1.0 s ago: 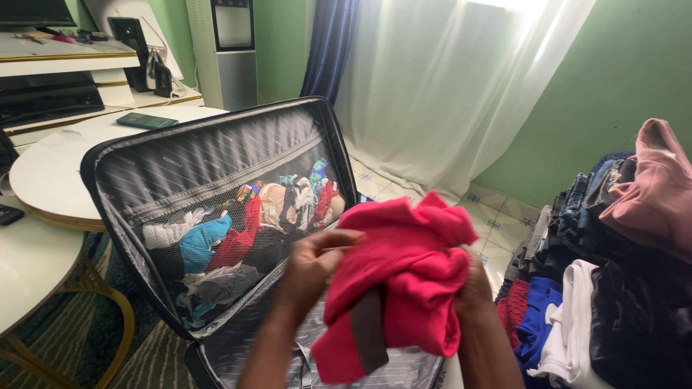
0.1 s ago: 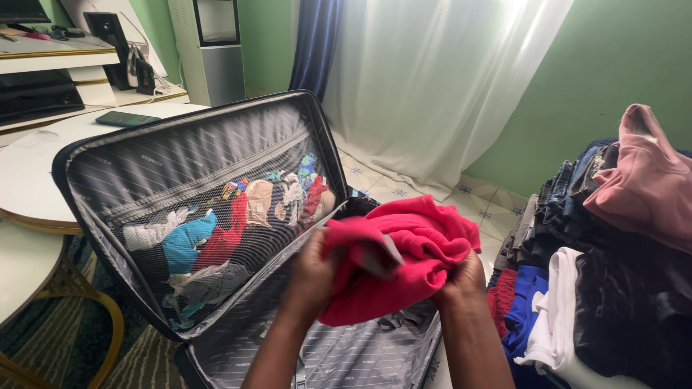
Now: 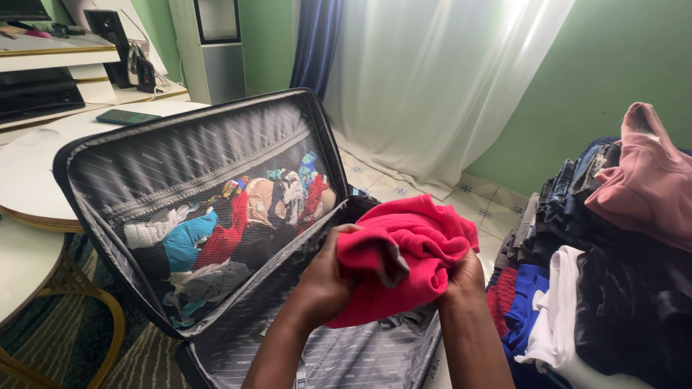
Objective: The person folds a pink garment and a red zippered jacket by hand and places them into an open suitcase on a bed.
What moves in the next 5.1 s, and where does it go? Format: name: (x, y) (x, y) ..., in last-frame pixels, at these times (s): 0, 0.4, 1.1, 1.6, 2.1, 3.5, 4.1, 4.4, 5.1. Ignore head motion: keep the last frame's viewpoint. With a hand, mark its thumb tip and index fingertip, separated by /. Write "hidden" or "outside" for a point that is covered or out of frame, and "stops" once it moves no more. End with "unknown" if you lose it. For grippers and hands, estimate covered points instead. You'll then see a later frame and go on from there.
bright pink garment with gray trim: (402, 259) (398, 259) (386, 264) (377, 267) (359, 266) (373, 259) (363, 272) (348, 257) (367, 259)
left hand: (357, 265)/(359, 231) (392, 278)/(374, 263) (390, 269)/(378, 253) (374, 261)/(361, 250) (356, 247)/(344, 244) (354, 266)/(346, 246) (364, 269)/(345, 231) (359, 255)/(335, 226) (374, 265)/(359, 231)
right hand: (451, 225)/(442, 212) (442, 226)/(426, 214) (423, 227)/(404, 220) (411, 228)/(393, 222) (400, 234)/(385, 228) (408, 224)/(392, 219) (388, 224)/(376, 221) (369, 232)/(348, 225) (409, 235)/(382, 224)

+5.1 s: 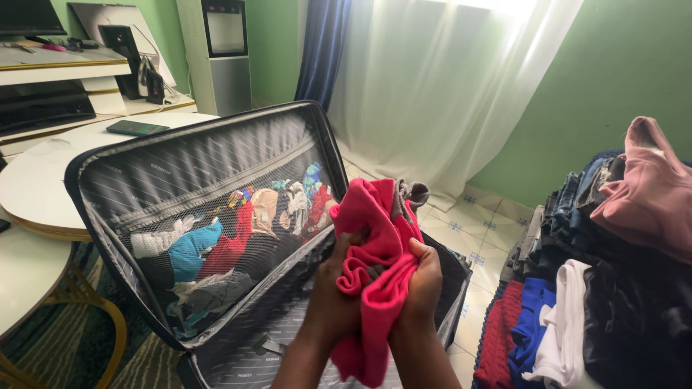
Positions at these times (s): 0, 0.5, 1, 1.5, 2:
bright pink garment with gray trim: (374, 268) (358, 282) (408, 294) (379, 304) (379, 310)
left hand: (382, 274)/(366, 239) (336, 239)/(355, 216) (345, 255)/(368, 242) (330, 275)/(337, 274) (318, 278)/(323, 278)
right hand: (417, 244)/(389, 233) (375, 234)/(348, 225) (352, 239)/(355, 219) (356, 206)/(352, 180) (359, 187)/(355, 193)

